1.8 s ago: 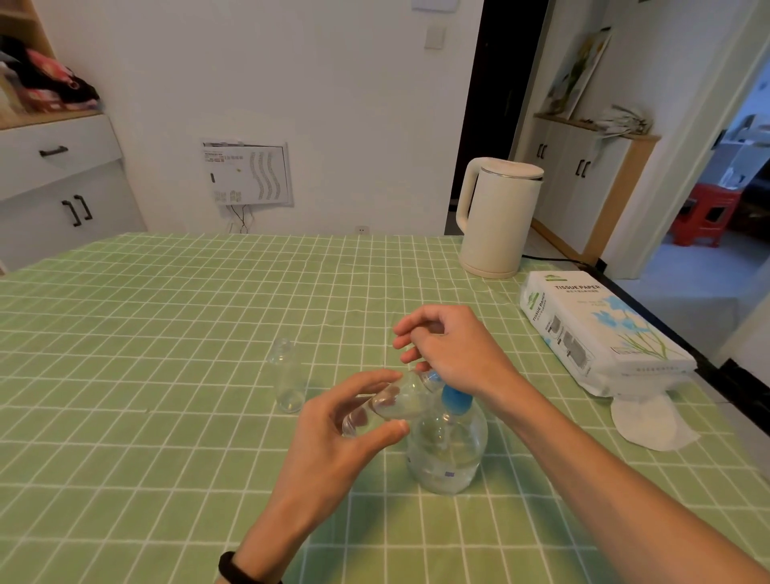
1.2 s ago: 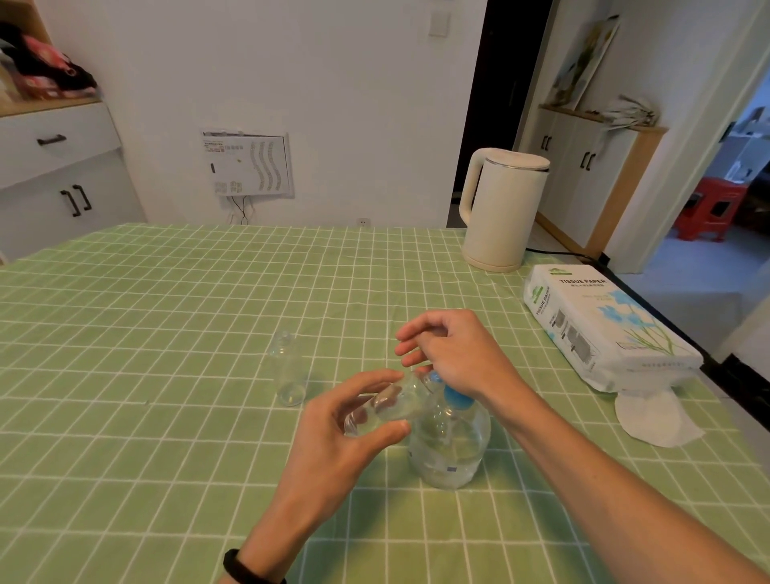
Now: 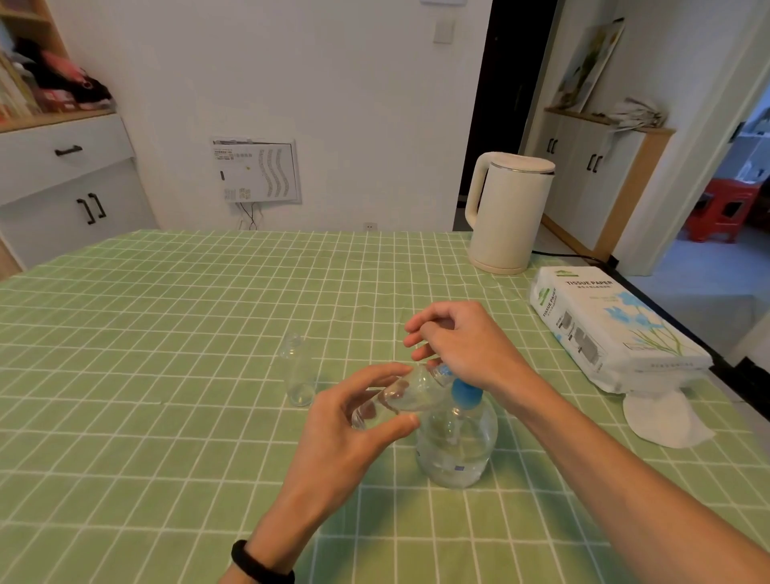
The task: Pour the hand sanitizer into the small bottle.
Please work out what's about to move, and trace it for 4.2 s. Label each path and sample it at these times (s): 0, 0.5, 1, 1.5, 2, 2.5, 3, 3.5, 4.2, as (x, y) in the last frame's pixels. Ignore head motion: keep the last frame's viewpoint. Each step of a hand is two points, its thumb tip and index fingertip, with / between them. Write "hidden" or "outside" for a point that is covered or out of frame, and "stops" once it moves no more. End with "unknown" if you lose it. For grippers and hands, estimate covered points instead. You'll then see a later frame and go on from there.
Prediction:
right hand: (428, 326)/(406, 332) (435, 343)/(408, 346) (430, 327)/(407, 333) (435, 341)/(408, 344) (436, 332)/(406, 333) (425, 327)/(406, 327) (427, 339)/(404, 342) (426, 322)/(406, 323) (432, 323)/(410, 320)

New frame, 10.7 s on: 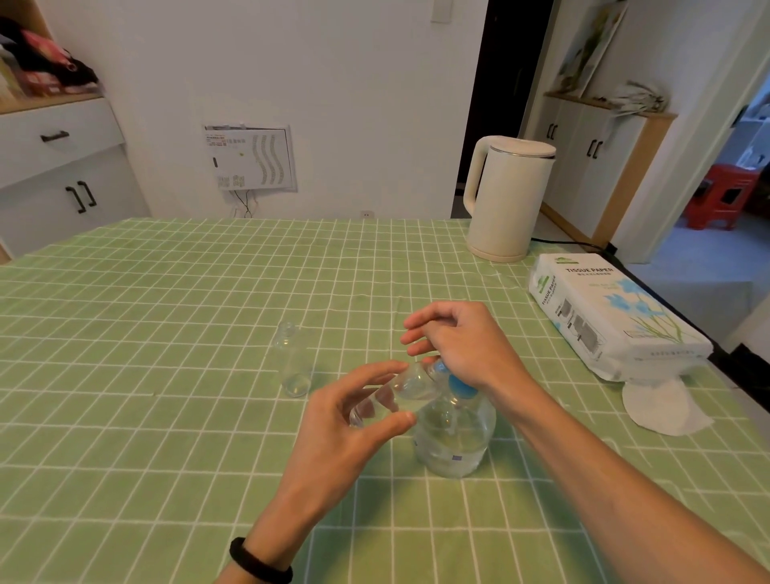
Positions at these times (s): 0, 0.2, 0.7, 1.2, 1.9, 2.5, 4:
right hand: (435, 331)/(408, 332) (432, 325)/(406, 329) (434, 329)/(407, 332) (430, 315)/(407, 319) (434, 323)/(409, 326) (439, 330)/(409, 332) (438, 329)/(409, 331)

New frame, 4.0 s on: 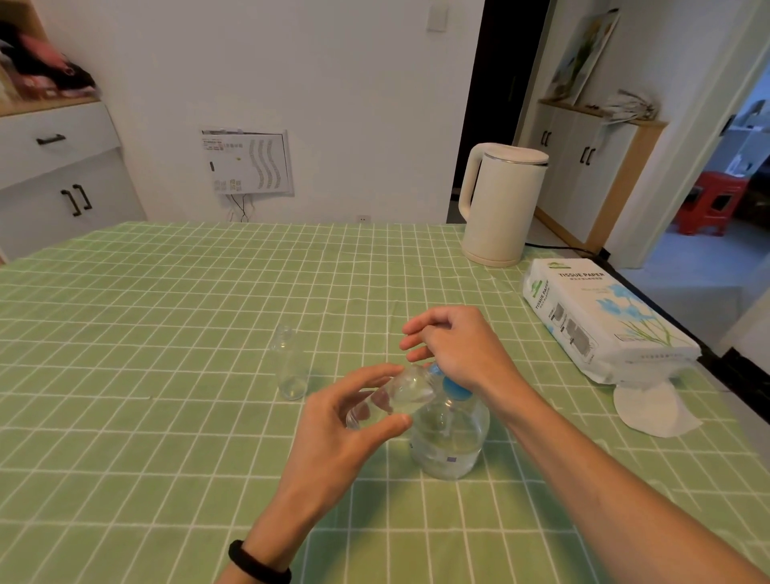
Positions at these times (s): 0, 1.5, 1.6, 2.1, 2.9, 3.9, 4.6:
right hand: (433, 332)/(405, 334) (434, 322)/(406, 320) (434, 330)/(406, 327) (426, 322)/(404, 324) stops

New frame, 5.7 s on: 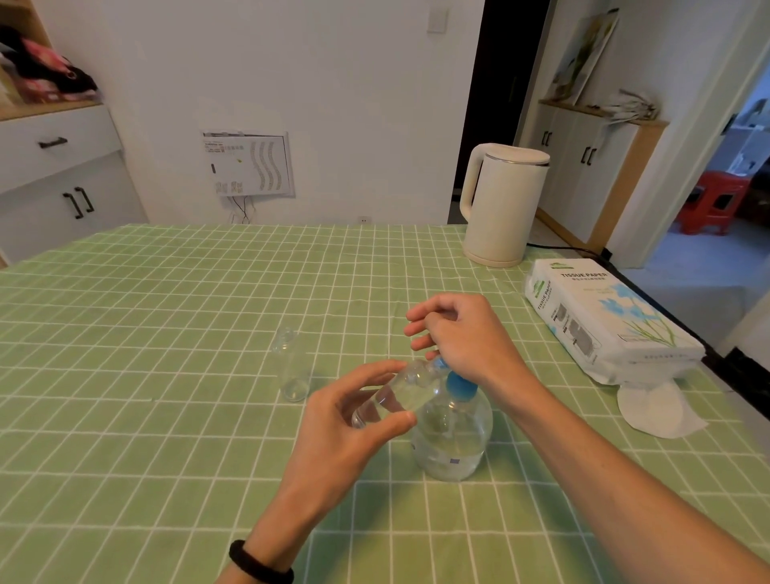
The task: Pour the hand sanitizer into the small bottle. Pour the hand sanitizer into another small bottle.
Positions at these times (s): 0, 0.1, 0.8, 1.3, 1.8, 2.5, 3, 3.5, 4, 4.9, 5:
small clear plastic bottle: (396, 394) (396, 394) (396, 393) (394, 399) (394, 398) (392, 398) (394, 402) (392, 397) (391, 398) (240, 390) (235, 386)
left hand: (410, 417)/(408, 362) (412, 416)/(407, 363) (411, 412)/(406, 360) (411, 420)/(406, 368) (408, 421)/(404, 360) (407, 419)/(402, 362) (413, 422)/(407, 364) (407, 419)/(403, 365) (407, 420)/(404, 369) (242, 407)/(238, 367) (236, 404)/(233, 367)

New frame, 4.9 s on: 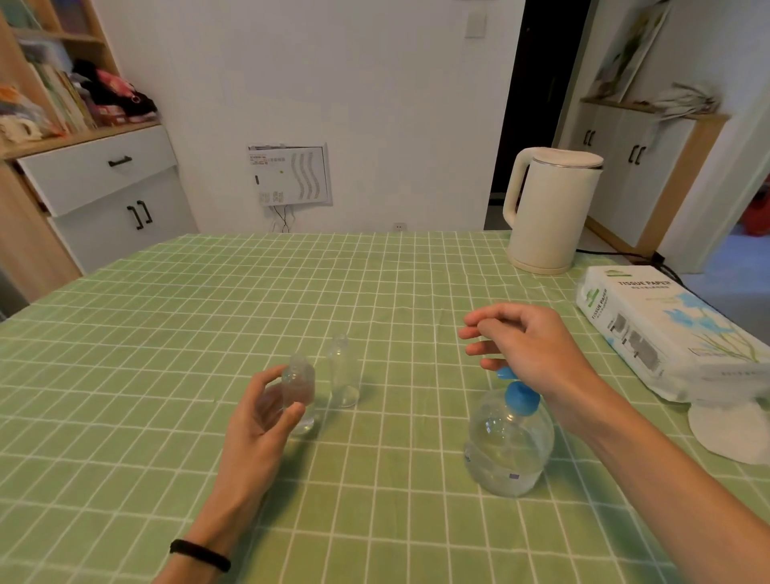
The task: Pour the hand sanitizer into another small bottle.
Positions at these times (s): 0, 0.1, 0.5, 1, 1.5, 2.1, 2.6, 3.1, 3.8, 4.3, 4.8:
small clear plastic bottle: (297, 395) (292, 391) (297, 371) stops
small clear plastic bottle: (344, 373) (344, 373) (344, 373) (344, 373) (362, 367) (444, 389) (443, 398) (444, 406) (450, 402) stops
left hand: (298, 411)/(295, 373) (293, 408)/(290, 372) (300, 389)/(293, 352) (372, 417)/(326, 371) (375, 381)/(343, 355) (459, 410)/(444, 364) (459, 421)/(451, 371) (463, 426)/(455, 377) (467, 425)/(463, 368) stops
right hand: (484, 325)/(464, 324) (485, 326)/(464, 324) (487, 330)/(464, 328) (487, 331)/(462, 329) (490, 330)/(464, 330) (475, 300)/(460, 313) (481, 312)/(459, 325) (485, 342)/(460, 339) (484, 328)/(462, 327) (486, 336)/(463, 335) (486, 340)/(461, 335)

